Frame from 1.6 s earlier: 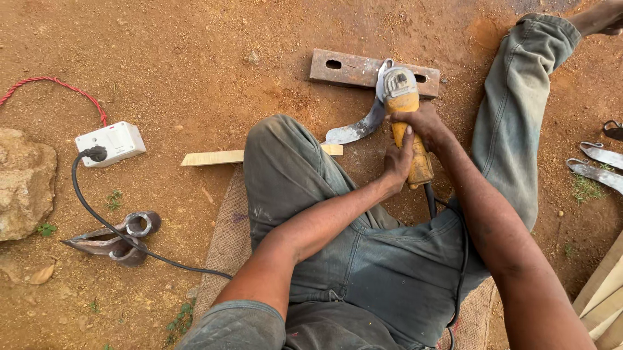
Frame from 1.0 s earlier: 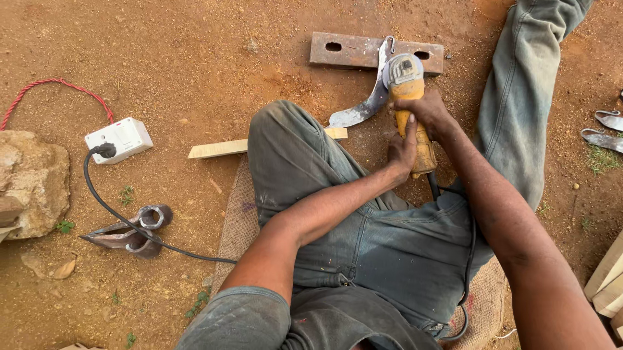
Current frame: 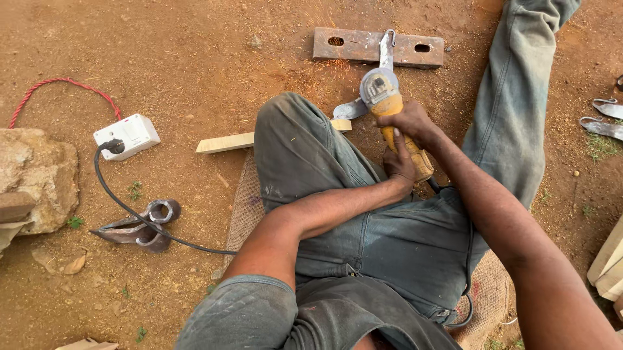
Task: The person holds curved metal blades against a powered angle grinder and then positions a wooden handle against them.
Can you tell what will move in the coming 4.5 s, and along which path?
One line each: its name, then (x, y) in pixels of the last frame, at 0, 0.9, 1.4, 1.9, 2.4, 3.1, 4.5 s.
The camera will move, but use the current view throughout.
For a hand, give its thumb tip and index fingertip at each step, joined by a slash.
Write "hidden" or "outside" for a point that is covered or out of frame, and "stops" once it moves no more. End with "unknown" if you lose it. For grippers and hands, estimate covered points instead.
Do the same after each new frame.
yellow angle grinder: (394, 121) (383, 127) (386, 123) (391, 121) (399, 117) (396, 115) (385, 118)
right hand: (383, 126)/(387, 119) (369, 135)/(371, 128) (373, 126)/(374, 123) (379, 125)/(381, 121) (384, 120)/(386, 115) (383, 117)/(383, 111) (370, 122)/(373, 114)

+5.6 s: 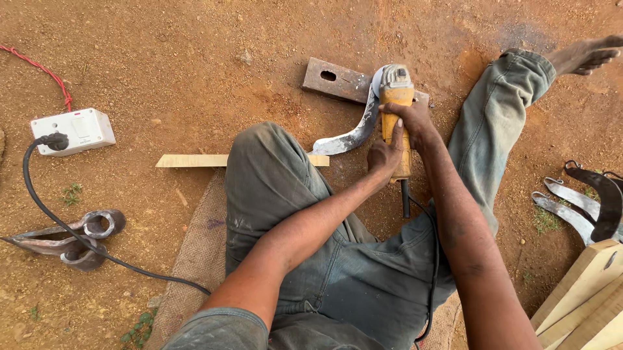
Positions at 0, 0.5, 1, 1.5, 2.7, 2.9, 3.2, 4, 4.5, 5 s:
yellow angle grinder: (395, 117) (397, 124) (398, 137) (384, 152) (370, 153) (368, 158) (390, 140) (447, 131) (462, 137) (451, 146)
polished curved blade with wooden handle: (317, 160) (317, 160) (317, 160) (317, 160) (317, 160) (317, 160) (317, 160) (317, 160) (321, 143) (298, 113)
left hand: (400, 127)/(396, 150) (395, 140)/(393, 160) (401, 154)/(396, 171) (393, 163)/(389, 178) (382, 164)/(379, 178) (378, 166)/(374, 175) (393, 154)/(386, 169) (446, 149)/(419, 154) (217, 149)/(215, 137) (225, 90)/(223, 79)
right hand: (384, 106)/(387, 102) (385, 118)/(389, 112) (382, 139)/(385, 131) (372, 153)/(374, 144) (357, 158)/(360, 144) (354, 163)/(354, 147) (375, 139)/(379, 131) (445, 120)/(431, 121) (482, 126)/(455, 117) (467, 135)/(435, 127)

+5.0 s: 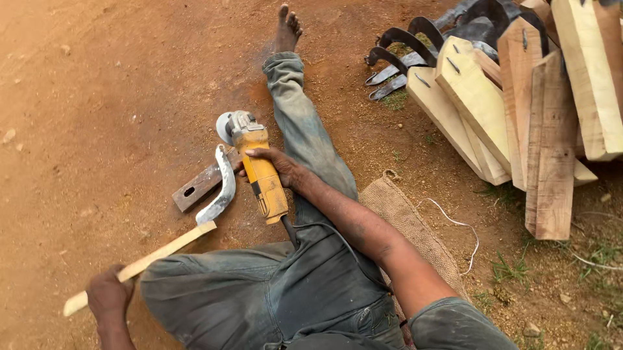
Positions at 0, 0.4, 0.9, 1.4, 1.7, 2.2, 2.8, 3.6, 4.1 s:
yellow angle grinder: (257, 164) (264, 169) (257, 181) (231, 191) (218, 199) (217, 201) (219, 201) (215, 205) (230, 187)
polished curved blade with wooden handle: (195, 233) (169, 216) (171, 214) (153, 214) (148, 208) stops
left hand: (135, 272)/(129, 267) (128, 217)/(137, 231) (132, 206)/(128, 224) (109, 205)/(93, 218) (109, 203)/(90, 211) (111, 201)/(100, 205) stops
right hand: (248, 154)/(240, 165) (258, 160)/(251, 166) (248, 173)/(246, 176) (214, 190)/(220, 187) (200, 198)/(208, 198) (198, 198)/(206, 196) (201, 198)/(209, 197) (199, 197)/(206, 203) (215, 189)/(225, 186)

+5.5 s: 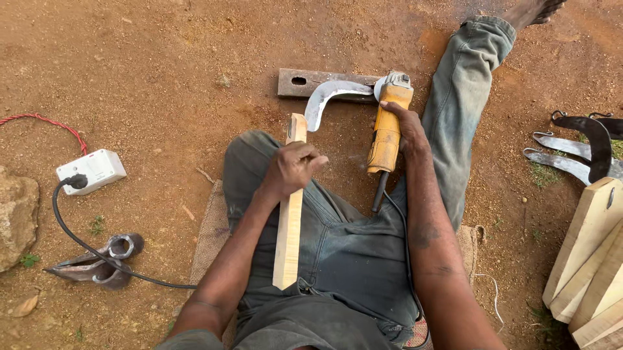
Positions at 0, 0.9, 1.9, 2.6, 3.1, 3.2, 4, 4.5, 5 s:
yellow angle grinder: (389, 122) (370, 123) (349, 131) (347, 140) (341, 151) (344, 146) (371, 113) (349, 122) (378, 107)
left hand: (320, 159)/(311, 167) (302, 176)/(284, 137) (302, 174)/(285, 138) (302, 170)/(285, 138) (301, 167)/(285, 141) (302, 167)/(286, 140) (300, 167)/(284, 139) (300, 164)/(284, 134) (298, 157)/(284, 137)
right hand: (384, 104)/(383, 109) (367, 106)/(366, 111) (344, 116)/(342, 119) (338, 124)/(334, 127) (332, 134)/(328, 140) (333, 130)/(328, 135) (363, 98)/(361, 104) (341, 109)/(340, 113) (375, 87)/(371, 90)

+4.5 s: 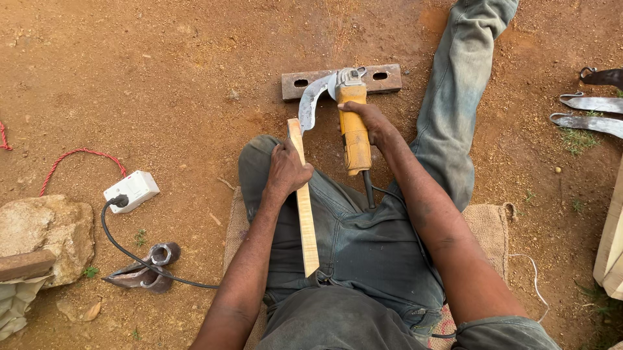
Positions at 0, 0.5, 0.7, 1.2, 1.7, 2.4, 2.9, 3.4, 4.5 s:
yellow angle grinder: (352, 120) (382, 102) (387, 109) hidden hidden (387, 134) (364, 129) (330, 130) (401, 144)
polished curved blade with wooden handle: (296, 138) (295, 139) (258, 155) outside outside hidden hidden hidden hidden
left hand: (307, 166)/(288, 139) (305, 159)/(289, 142) (272, 170)/(254, 150) outside outside (485, 274)/(508, 266) outside (591, 202)/outside unknown
right hand: (342, 108)/(343, 112) (374, 82)/(373, 86) (376, 89)/(369, 90) (319, 110)/(318, 112) unknown

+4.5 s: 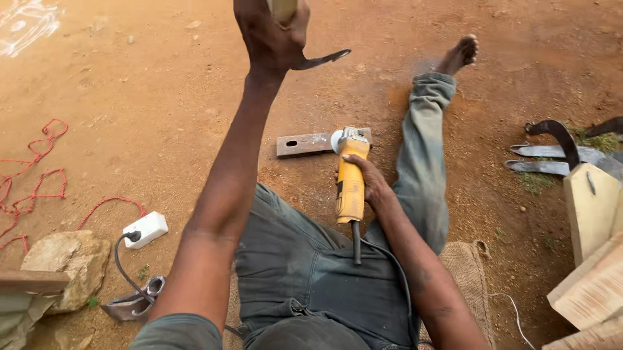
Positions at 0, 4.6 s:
yellow angle grinder: (351, 175) (346, 155)
right hand: (345, 156)/(338, 163) (338, 141)/(344, 146)

